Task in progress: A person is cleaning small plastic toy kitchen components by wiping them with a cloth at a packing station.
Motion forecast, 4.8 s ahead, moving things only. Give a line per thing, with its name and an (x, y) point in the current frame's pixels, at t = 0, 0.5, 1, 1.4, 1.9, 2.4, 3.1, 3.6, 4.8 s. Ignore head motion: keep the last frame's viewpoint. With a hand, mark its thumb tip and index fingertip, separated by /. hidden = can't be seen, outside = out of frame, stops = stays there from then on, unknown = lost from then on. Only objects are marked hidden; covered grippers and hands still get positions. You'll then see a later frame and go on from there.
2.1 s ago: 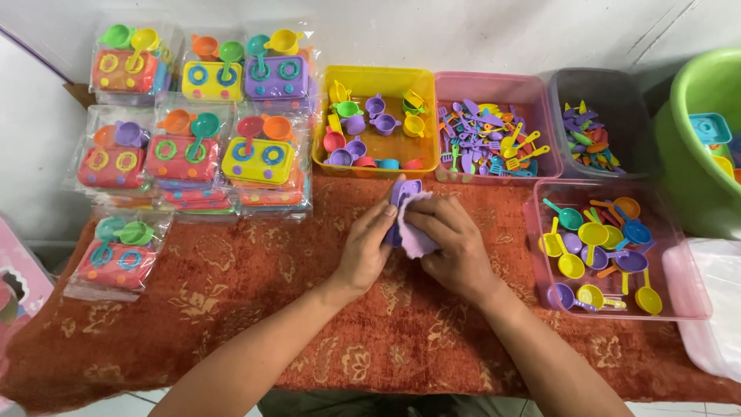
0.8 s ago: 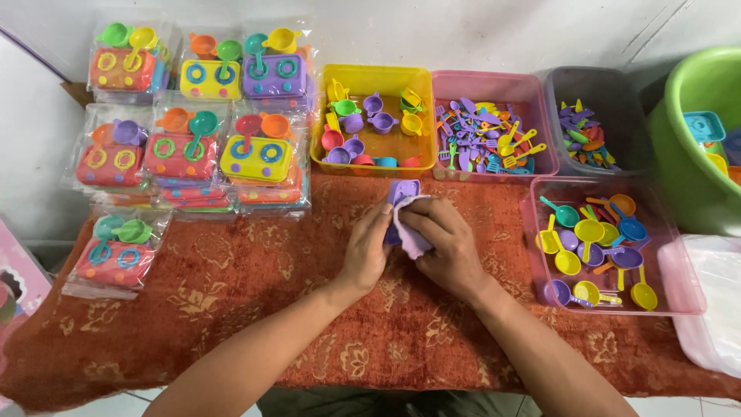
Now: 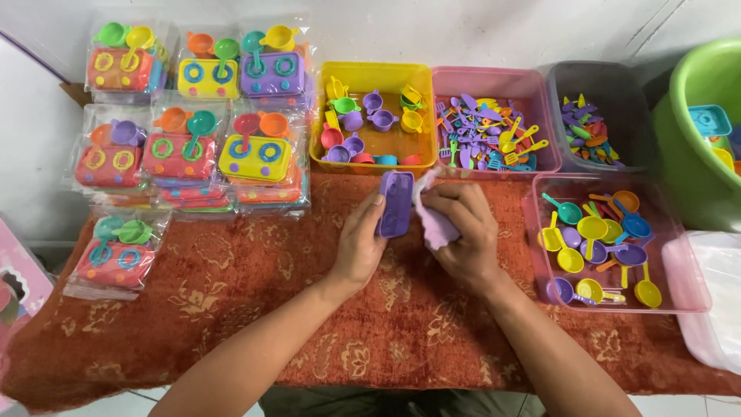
purple toy stove with green burners: (395, 204) (391, 195) (385, 196) (382, 193) (384, 195) (378, 206) (370, 207) (377, 207) (379, 211)
lilac and grey wiping cloth: (434, 218) (403, 229) (400, 232) (395, 238) (401, 240) (399, 238) (395, 239) (389, 246) (402, 234)
left hand: (383, 199)/(404, 186) (381, 198)/(391, 172) (372, 195)/(382, 169) (371, 198)/(377, 162) (373, 200)/(378, 161) (357, 183)/(377, 171) (350, 195)/(386, 178) (358, 206)/(390, 172) (362, 209)/(387, 173)
right hand: (420, 212)/(417, 200) (421, 234)/(395, 215) (428, 241)/(389, 217) (415, 253)/(380, 224) (403, 247)/(390, 225) (416, 243)/(398, 231) (409, 251)/(386, 215) (401, 246)/(381, 226) (404, 247)/(397, 218)

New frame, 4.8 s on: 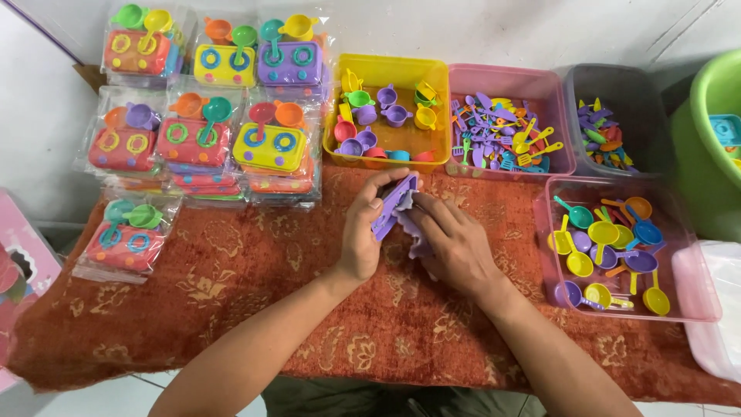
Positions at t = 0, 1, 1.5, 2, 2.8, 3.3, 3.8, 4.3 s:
left hand: (377, 201)/(403, 167) (359, 190)/(391, 158) (362, 192)/(396, 159) (362, 194)/(397, 161) (375, 199)/(398, 166) (374, 195)/(399, 161) (371, 193)/(398, 159) (363, 190)/(391, 157)
right hand: (414, 243)/(409, 213) (406, 254)/(378, 222) (406, 258)/(384, 216) (407, 256)/(392, 213) (399, 239)/(388, 210) (414, 241)/(389, 211) (413, 248)/(384, 210) (412, 246)/(385, 217)

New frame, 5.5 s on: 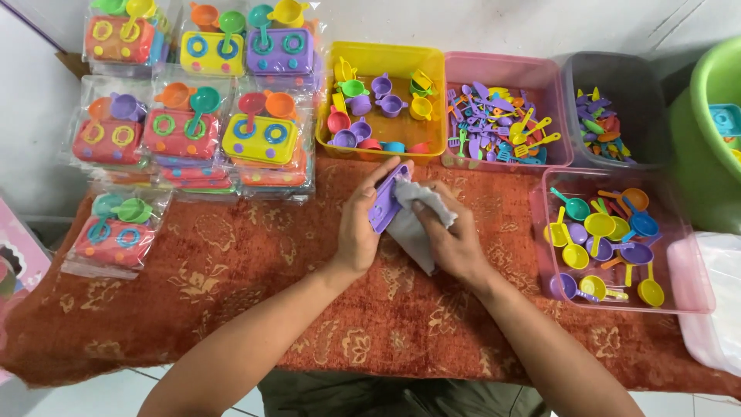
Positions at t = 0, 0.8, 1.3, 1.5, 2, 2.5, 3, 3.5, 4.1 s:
purple toy stove with green burners: (388, 197) (386, 196) (392, 192) (392, 192) (394, 198) (392, 212) (385, 197) (391, 209) (408, 213)
lilac and grey wiping cloth: (417, 220) (415, 222) (393, 237) (398, 236) (403, 226) (410, 220) (455, 200) (417, 218) (434, 224)
left hand: (373, 192)/(399, 158) (369, 188)/(393, 156) (371, 189)/(396, 157) (375, 192)/(397, 157) (376, 184)/(406, 161) (375, 188)/(403, 165) (362, 182)/(391, 156) (380, 191)/(408, 169) (399, 206)/(420, 169)
right hand: (417, 206)/(407, 198) (412, 214)/(402, 210) (392, 233)/(374, 212) (391, 234)/(379, 222) (399, 232)/(390, 206) (414, 216)/(400, 198) (474, 184)/(466, 191) (419, 208)/(409, 193) (428, 194)/(442, 174)

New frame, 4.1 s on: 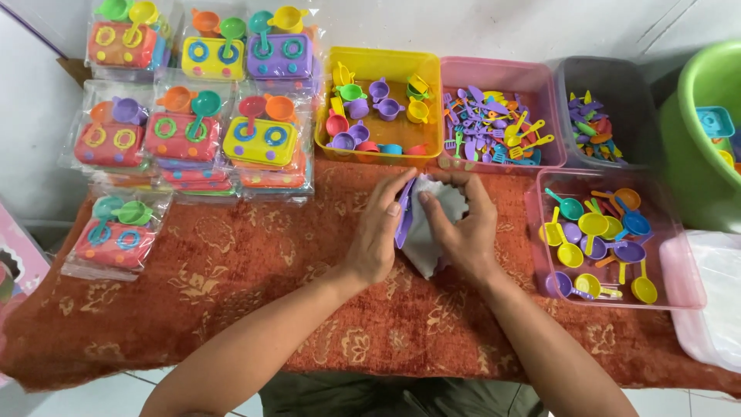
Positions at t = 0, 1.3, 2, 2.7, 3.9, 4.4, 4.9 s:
purple toy stove with green burners: (404, 212) (424, 220) (413, 217) (416, 221) (390, 198) (389, 199) (384, 195)
lilac and grey wiping cloth: (430, 224) (441, 235) (434, 239) (439, 236) (396, 245) (404, 241) (412, 234)
left hand: (395, 204)/(415, 169) (417, 216)/(433, 184) (409, 205)/(433, 208) (426, 205)/(447, 193) (369, 213)/(387, 162) (374, 218)/(385, 165) (371, 210)/(380, 160)
right hand: (423, 194)/(437, 175) (439, 193)/(440, 191) (429, 201)/(432, 198) (425, 205)/(432, 198) (400, 229)/(383, 227) (418, 213)/(397, 207) (421, 213)/(411, 203)

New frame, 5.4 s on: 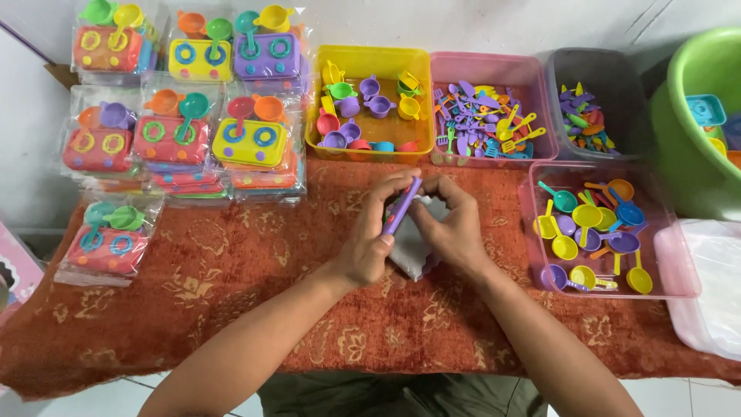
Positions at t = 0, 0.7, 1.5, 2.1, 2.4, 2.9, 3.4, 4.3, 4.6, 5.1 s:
purple toy stove with green burners: (402, 207) (412, 217) (383, 184) (397, 178) (392, 183) (397, 190) (387, 186) (383, 184) (375, 178) (389, 193)
lilac and grey wiping cloth: (416, 237) (429, 232) (396, 208) (402, 202) (400, 204) (410, 207) (396, 212) (406, 210) (394, 212) (400, 213)
left hand: (395, 236)/(412, 175) (411, 222)/(422, 178) (381, 184)/(384, 145) (402, 188)/(392, 145) (397, 187)/(397, 147) (401, 184)/(422, 206) (379, 166)/(411, 170) (362, 174)/(391, 155) (355, 168)/(381, 145) (385, 191)/(401, 154)
right hand: (407, 202)/(412, 194) (428, 188)/(428, 184) (408, 208)/(399, 177) (416, 204)/(409, 176) (413, 202)/(406, 174) (427, 192)/(415, 170) (411, 205)/(390, 190) (425, 188)/(415, 173) (411, 200)/(394, 189) (415, 195)/(401, 178)

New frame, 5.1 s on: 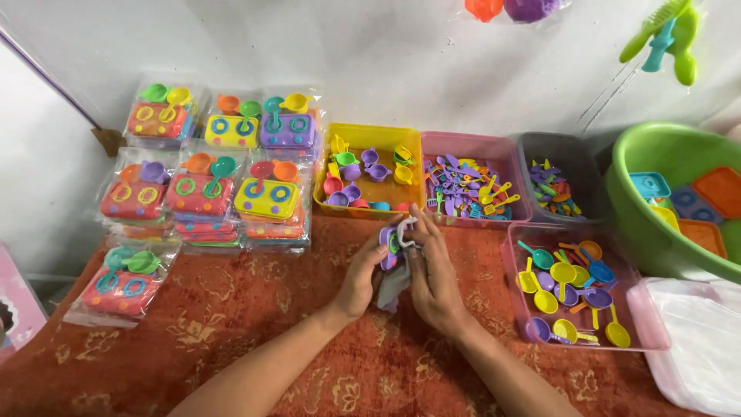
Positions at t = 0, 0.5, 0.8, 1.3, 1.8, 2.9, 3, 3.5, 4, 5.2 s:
purple toy stove with green burners: (389, 248) (379, 237) (374, 232) (375, 232) hidden (437, 297) stops
lilac and grey wiping cloth: (398, 265) (387, 265) (419, 251) (395, 246) (398, 259) (432, 252) (412, 260) (406, 280) (405, 277) (399, 240)
left hand: (385, 245)/(399, 215) (368, 232)/(385, 209) (347, 225)/(375, 204) (373, 227)/(389, 213) (390, 260)/(400, 229) (411, 263)/(424, 240) (396, 242)/(420, 229) (395, 270)/(405, 268) (405, 259)/(409, 259) (402, 203)/(426, 237)
right hand: (411, 249)/(400, 235) (395, 262)/(379, 244) (446, 238)/(437, 218) (370, 287)/(372, 253) (365, 299)/(391, 262) (489, 215)/(464, 229) (436, 212)/(427, 223) (541, 167)/(541, 163) (544, 174)/(542, 174) (404, 231)/(404, 224)

